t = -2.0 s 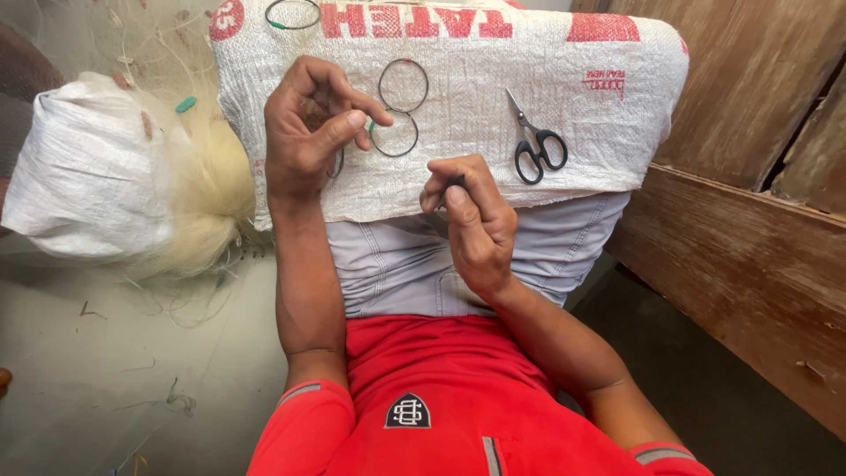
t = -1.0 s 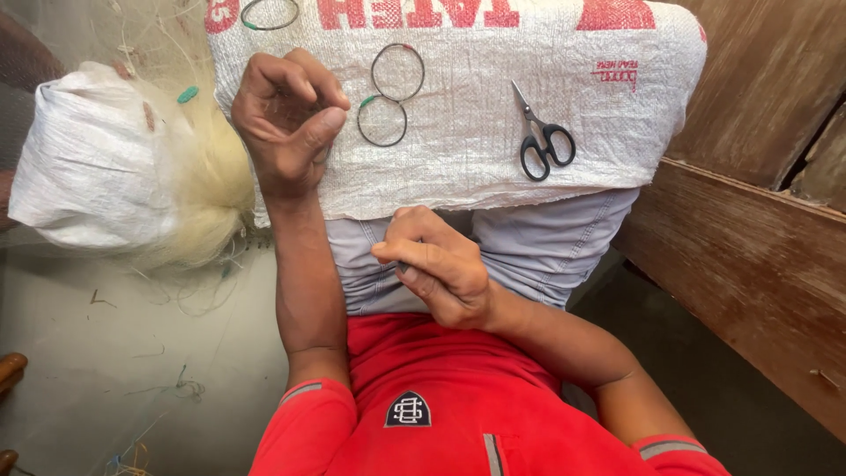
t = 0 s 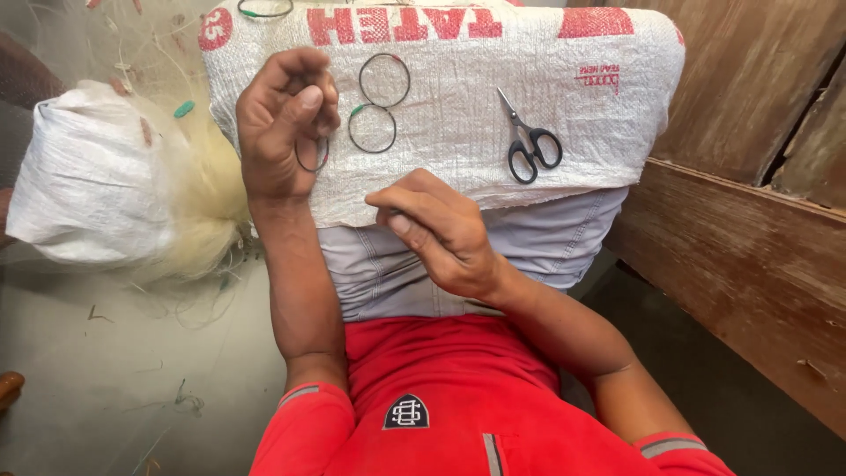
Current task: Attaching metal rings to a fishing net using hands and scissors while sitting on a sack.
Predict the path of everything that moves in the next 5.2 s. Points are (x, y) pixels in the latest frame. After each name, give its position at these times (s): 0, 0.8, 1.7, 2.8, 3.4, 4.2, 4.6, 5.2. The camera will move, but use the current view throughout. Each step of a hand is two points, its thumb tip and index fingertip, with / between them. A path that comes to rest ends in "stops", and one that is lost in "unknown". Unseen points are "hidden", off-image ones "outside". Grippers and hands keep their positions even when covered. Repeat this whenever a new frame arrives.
black netting needle: (393, 213) (399, 208) (246, 239) (329, 50) (332, 79) (331, 81) (307, 92) (339, 65)
left hand: (320, 92)/(323, 62) (285, 112)/(273, 106) (345, 111)/(309, 92) (277, 85)/(272, 83) (278, 80)/(275, 74) (292, 78)/(288, 76) (295, 85)/(290, 73) (296, 78)/(281, 71)
right hand: (396, 218)/(372, 199) (403, 215)/(378, 194) (254, 247)/(220, 222) (336, 55)/(297, 37) (323, 77)/(330, 76) (332, 67)/(331, 75) (305, 93)/(278, 72) (275, 122)/(268, 96)

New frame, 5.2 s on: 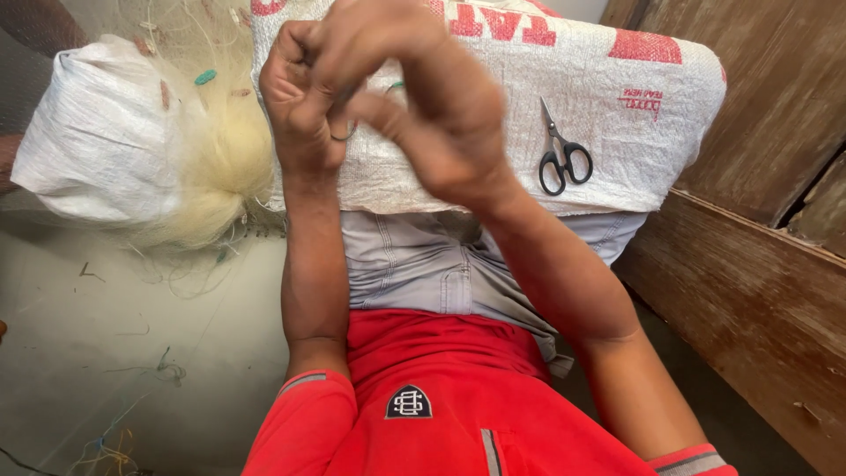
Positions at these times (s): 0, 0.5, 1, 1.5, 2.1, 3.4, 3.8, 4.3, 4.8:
black netting needle: (400, 59) (449, 34) (388, 71) (391, 64) (380, 63) (370, 77) (373, 68) stops
left hand: (343, 65)/(327, 55) (331, 47)/(327, 49) (328, 50)/(329, 53) (315, 45)/(316, 56) (313, 43)/(319, 58) (334, 48)/(333, 54) (334, 49)/(332, 55) (333, 43)/(332, 50) (359, 50)/(356, 56)
right hand: (346, 110)/(339, 83) (466, 65)/(490, 30) (386, 71)/(379, 63) (392, 63)/(384, 58) (394, 59)/(378, 54) (385, 75)/(377, 70) (387, 66)/(384, 66) (377, 70)/(373, 63) (374, 68)/(367, 27)

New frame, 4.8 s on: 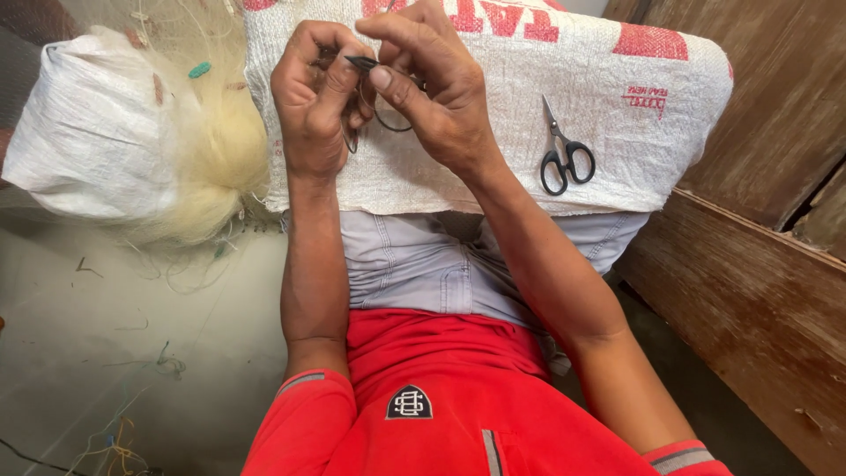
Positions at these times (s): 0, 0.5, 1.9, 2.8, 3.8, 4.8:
black netting needle: (373, 66) (424, 14) (426, 108) (434, 152) (451, 115) (410, 115)
left hand: (357, 49)/(354, 54) (337, 46)/(344, 61) (367, 87)/(330, 81) (398, 107)/(374, 107) (375, 108)/(352, 99) (374, 106)/(356, 97)
right hand: (372, 68)/(364, 24) outside (401, 103)/(397, 103) (423, 141)/(409, 144) (467, 119)/(446, 95) (432, 122)/(422, 115)

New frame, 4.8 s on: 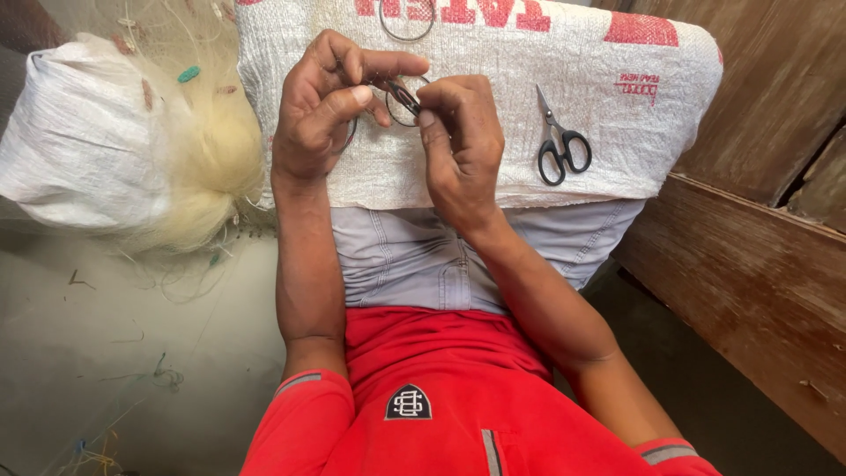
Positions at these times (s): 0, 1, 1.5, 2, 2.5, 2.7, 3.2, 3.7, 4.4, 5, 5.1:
black netting needle: (407, 100) (438, 14) (413, 85) (438, 117) (532, 209) (524, 211) (546, 242) (636, 194) (382, 241) (341, 227) (349, 213)
left hand: (371, 93)/(352, 85) (380, 95)/(360, 87) (380, 90)/(366, 82) (383, 96)/(358, 84) (379, 93)/(358, 86) (381, 95)/(364, 87) (391, 112)/(367, 97) (401, 113)/(366, 94) (379, 92)/(360, 84) (402, 101)/(374, 86) (390, 85)/(366, 80)
right hand: (429, 108)/(420, 101) (437, 15)/(432, 14) (427, 69)/(415, 70) (429, 128)/(420, 108) (515, 219)/(507, 201) (517, 222)/(509, 206) (537, 249)/(528, 234) (649, 204)/(649, 191) (377, 249)/(355, 242) (328, 229)/(310, 216) (360, 201)/(339, 189)

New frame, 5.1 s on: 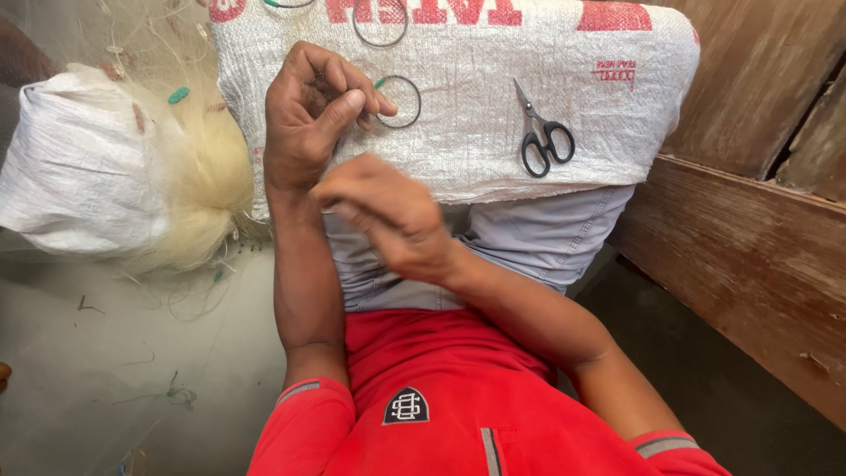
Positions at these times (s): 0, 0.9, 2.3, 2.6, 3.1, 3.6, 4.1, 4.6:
black netting needle: (329, 219) (389, 91) (402, 84) (397, 82) (391, 169) (385, 156) (382, 92) (379, 95)
left hand: (362, 91)/(338, 88) (361, 86)/(334, 83) (347, 90)/(324, 84) (351, 91)/(329, 85) (347, 82)/(325, 80) (369, 101)/(321, 82) stops
right hand: (339, 207)/(317, 196) (404, 83)/(393, 84) (416, 79)/(387, 76) (409, 79)/(379, 76) (392, 171)/(377, 157) (386, 159)/(373, 153) (397, 87)/(390, 84) (394, 88)/(383, 88)

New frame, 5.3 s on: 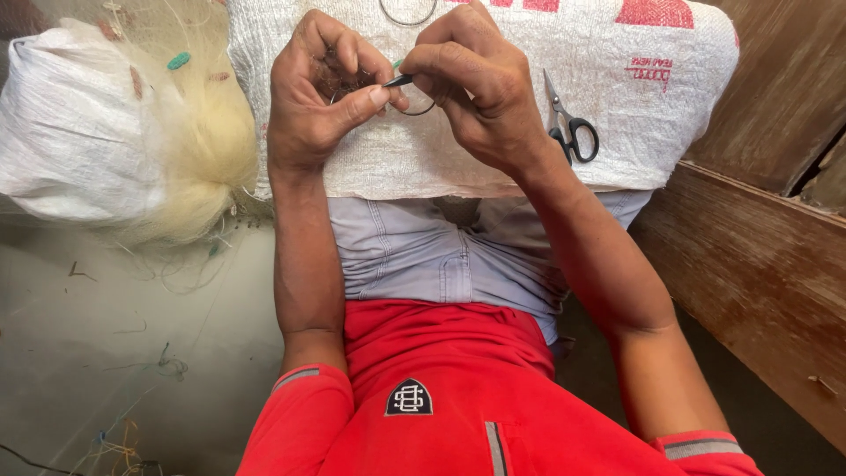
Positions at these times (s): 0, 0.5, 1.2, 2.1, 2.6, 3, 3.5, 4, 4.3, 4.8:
black netting needle: (402, 81) (393, 90) hidden (535, 75) (440, 91) (456, 83) (466, 95) (473, 94) (474, 94) (473, 104)
left hand: (392, 89)/(344, 68) (374, 96)/(337, 76) (361, 86)/(320, 82) (367, 90)/(325, 82) (390, 87)/(344, 83) (393, 83)/(341, 79) (404, 79)/(349, 79) (404, 79)/(346, 83) (397, 77)/(342, 80) (389, 74)/(333, 78)
right hand: (416, 64)/(406, 72) (381, 105)/(364, 86) (399, 197)/(378, 202) (560, 66)/(540, 48) (407, 106)/(407, 106) (407, 87)/(407, 91) (423, 98)/(420, 102) (429, 100)/(419, 103) (429, 98)/(422, 105) (422, 101)/(415, 108)

